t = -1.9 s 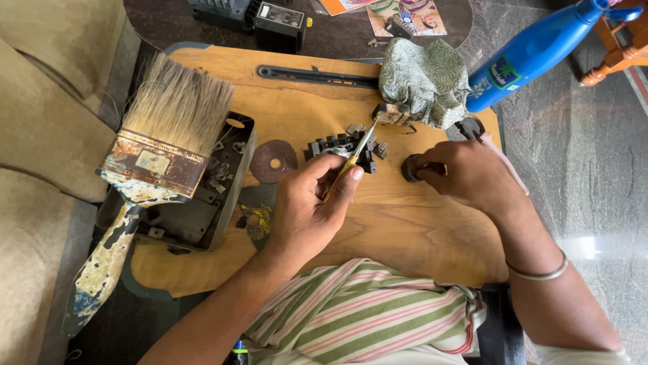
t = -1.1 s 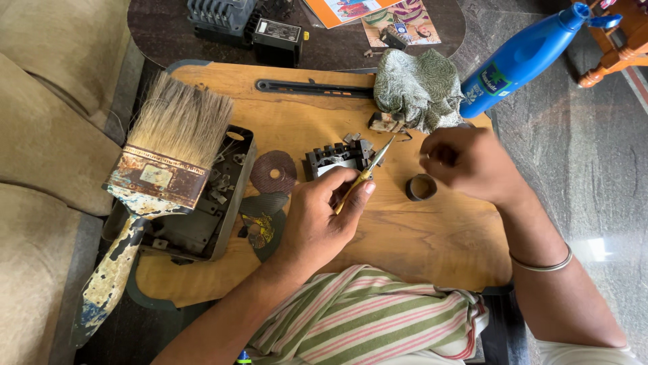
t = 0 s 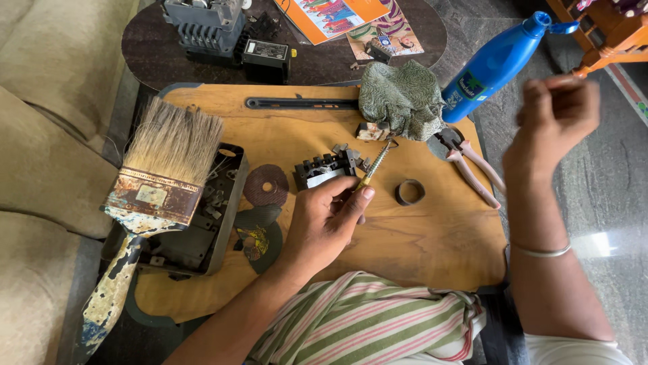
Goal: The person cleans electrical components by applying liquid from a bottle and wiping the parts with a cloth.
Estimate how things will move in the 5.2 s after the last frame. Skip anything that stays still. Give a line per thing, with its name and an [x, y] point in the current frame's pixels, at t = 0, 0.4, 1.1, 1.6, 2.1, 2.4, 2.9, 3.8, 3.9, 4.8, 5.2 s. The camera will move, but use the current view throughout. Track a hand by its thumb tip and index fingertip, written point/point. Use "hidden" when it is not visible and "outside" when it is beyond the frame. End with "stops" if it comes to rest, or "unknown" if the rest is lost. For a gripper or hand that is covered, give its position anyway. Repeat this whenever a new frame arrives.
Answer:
green-handled screwdriver: [361, 187] [369, 189] [371, 226] [369, 230] [366, 231] [365, 232] [369, 230] stops
blue plastic oil bottle: [492, 67] [497, 62] [461, 116] [464, 105] [466, 102] [466, 100] [466, 104] [487, 63] stops
small metal coil spring: [383, 154] [388, 162] [409, 166] [410, 168] [407, 170] [406, 170] [409, 168] stops
small metal coil spring: [373, 168] [380, 175] [400, 181] stops
left hand: [371, 191]/[366, 201] [379, 195]/[373, 206] [386, 206]/[398, 221] stops
right hand: [533, 84]/[548, 87] [466, 79]/[518, 43] [441, 149]/[465, 99] [443, 132]/[453, 105] [447, 135]/[451, 105] [449, 133]/[451, 105] [446, 129]/[475, 75] [460, 79]/[508, 46] [462, 94]/[522, 44] [416, 183]/[399, 163] [420, 183]/[399, 162]

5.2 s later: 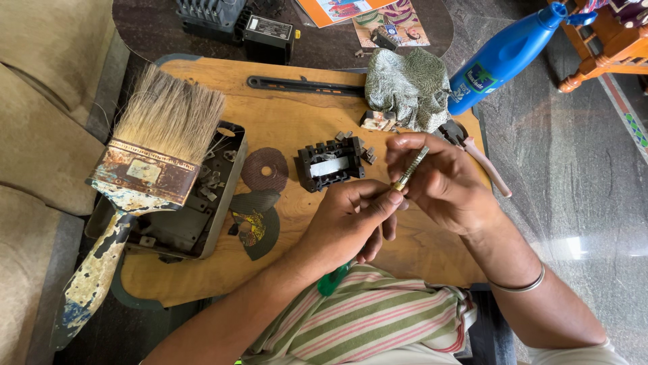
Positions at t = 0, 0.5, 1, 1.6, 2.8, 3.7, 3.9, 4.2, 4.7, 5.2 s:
small metal coil spring: [419, 158] [414, 159] [415, 163] [410, 171] hidden hidden [419, 172] [418, 171] [416, 170] hidden
left hand: [395, 195]/[403, 213] [393, 195]/[400, 210] [396, 196]/[400, 213] [397, 197]/[400, 209] [398, 204]/[395, 216] stops
right hand: [429, 177]/[407, 154] [424, 164]/[411, 152] [426, 158]/[410, 160] [418, 168]/[407, 163] [406, 180]/[409, 182] [412, 178]/[418, 172] [423, 182]/[399, 170] [405, 199]/[402, 174] [430, 179]/[410, 164] [414, 180]/[408, 183]

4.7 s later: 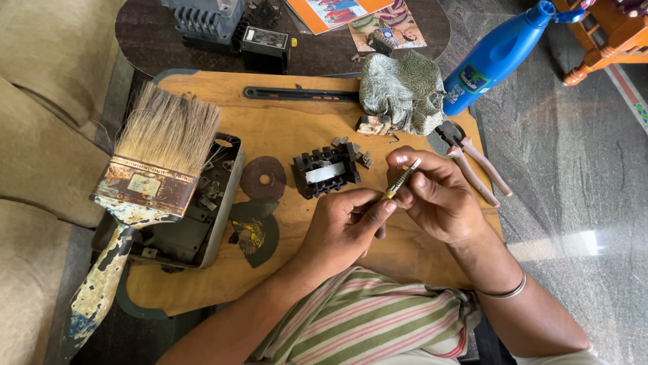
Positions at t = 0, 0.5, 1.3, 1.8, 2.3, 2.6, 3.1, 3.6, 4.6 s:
small metal coil spring: [408, 173] hidden hidden [408, 173] hidden hidden hidden hidden [388, 161]
small metal coil spring: [398, 186] hidden hidden [398, 186] hidden hidden hidden hidden [382, 174]
left hand: [391, 208]/[391, 213] [393, 208]/[394, 215] [393, 208]/[392, 218] [393, 207]/[389, 221] [393, 211]/[392, 223] [393, 210]/[390, 222] [395, 211]/[394, 219] [393, 210]/[394, 218] [381, 195]/[386, 207]
right hand: [421, 182]/[402, 168] [407, 184]/[401, 187] [411, 176]/[405, 184] [431, 185]/[399, 169] [402, 190]/[397, 191] [418, 180]/[403, 180] [414, 182]/[409, 178] [433, 187]/[407, 164] [436, 207]/[390, 149]

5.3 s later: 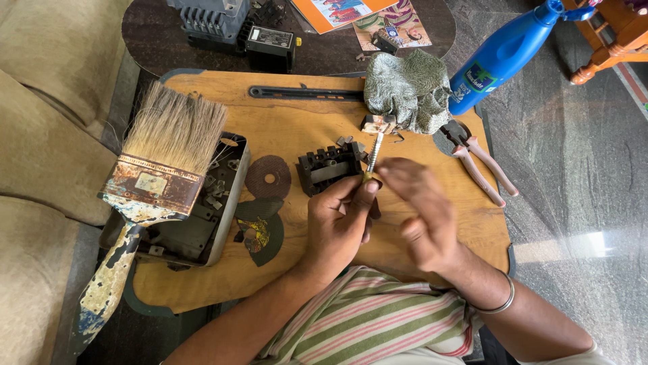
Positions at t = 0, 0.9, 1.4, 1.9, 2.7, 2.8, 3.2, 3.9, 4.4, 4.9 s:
green-handled screwdriver: [359, 206] [374, 216] [376, 217] stops
small metal coil spring: [378, 145] [409, 172] hidden hidden hidden hidden hidden hidden hidden hidden
small metal coil spring: [372, 163] [400, 185] hidden hidden hidden hidden hidden hidden hidden hidden
left hand: [373, 188]/[382, 195] [393, 204]/[400, 212] [395, 206]/[401, 214] [398, 208]/[402, 216] [394, 207]/[398, 218] [397, 208]/[401, 216] stops
right hand: [408, 227]/[387, 173] [422, 178]/[398, 173] [420, 173]/[411, 162] [417, 187]/[419, 173] [412, 184]/[399, 181] [425, 174]/[413, 166] [419, 190]/[405, 192] [425, 181]/[413, 184] [422, 179]/[408, 186] [424, 173]/[408, 174]

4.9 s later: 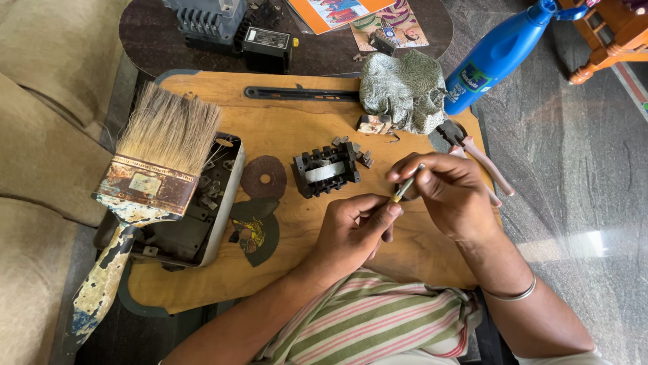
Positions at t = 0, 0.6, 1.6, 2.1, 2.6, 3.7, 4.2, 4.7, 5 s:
green-handled screwdriver: [377, 220] [377, 221] [347, 236] stops
black contactor block with metal strip: [325, 170] [325, 170] [325, 170] [325, 170] [325, 170] [333, 175] stops
small metal coil spring: hidden hidden [433, 165] [426, 170] [396, 183] hidden hidden hidden hidden
left hand: [395, 211]/[400, 220] [398, 209]/[393, 227] [375, 236]/[376, 229] [382, 238]/[375, 224] [346, 211]/[314, 154] [330, 204]/[310, 152] [330, 205]/[314, 154] stops
right hand: [421, 172]/[405, 174] [411, 183]/[400, 192] [446, 165]/[444, 149] [434, 169]/[430, 144] [397, 188]/[398, 175] [346, 197]/[340, 185] [347, 201]/[345, 187] [350, 198]/[344, 189] [352, 194]/[354, 176]

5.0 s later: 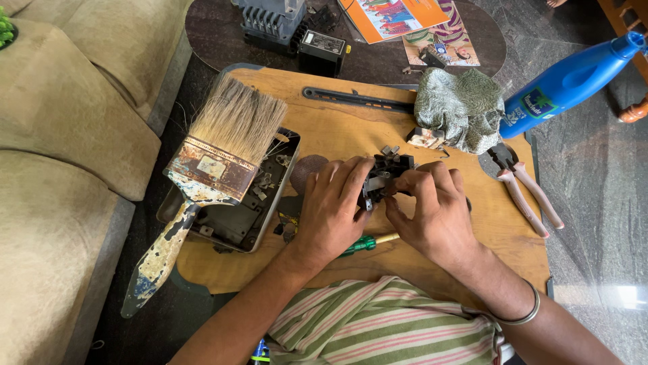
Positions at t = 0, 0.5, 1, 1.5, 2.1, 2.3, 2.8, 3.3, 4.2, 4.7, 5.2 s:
black contactor block with metal strip: [380, 180] [380, 180] [380, 180] [384, 182] [397, 191] [400, 195] [402, 198] [399, 197] [369, 178] [363, 174] [362, 177]
small metal coil spring: hidden hidden hidden [382, 196] [400, 207] [403, 210] [403, 212] [401, 211] [374, 188] [367, 183] [366, 188]
small metal coil spring: hidden hidden hidden hidden [393, 182] [396, 185] hidden hidden [368, 164] [361, 159] [361, 163]
left hand: [366, 208]/[369, 157] [367, 207]/[370, 158] [368, 210]/[369, 159] [378, 207]/[366, 161] [398, 219]/[376, 165] [402, 222]/[383, 168] [401, 223]/[387, 170] [398, 222]/[384, 170] [375, 198]/[344, 149] [366, 192]/[338, 144] [366, 195]/[338, 146]
right hand: [394, 199]/[401, 181] [392, 202]/[407, 181] [391, 200]/[408, 183] [622, 158]/[526, 137] [442, 184]/[452, 146] [420, 192]/[427, 151] [403, 188]/[403, 154] [402, 186]/[399, 156] [615, 118]/[541, 141] [439, 149]/[445, 137] [422, 149]/[422, 130]

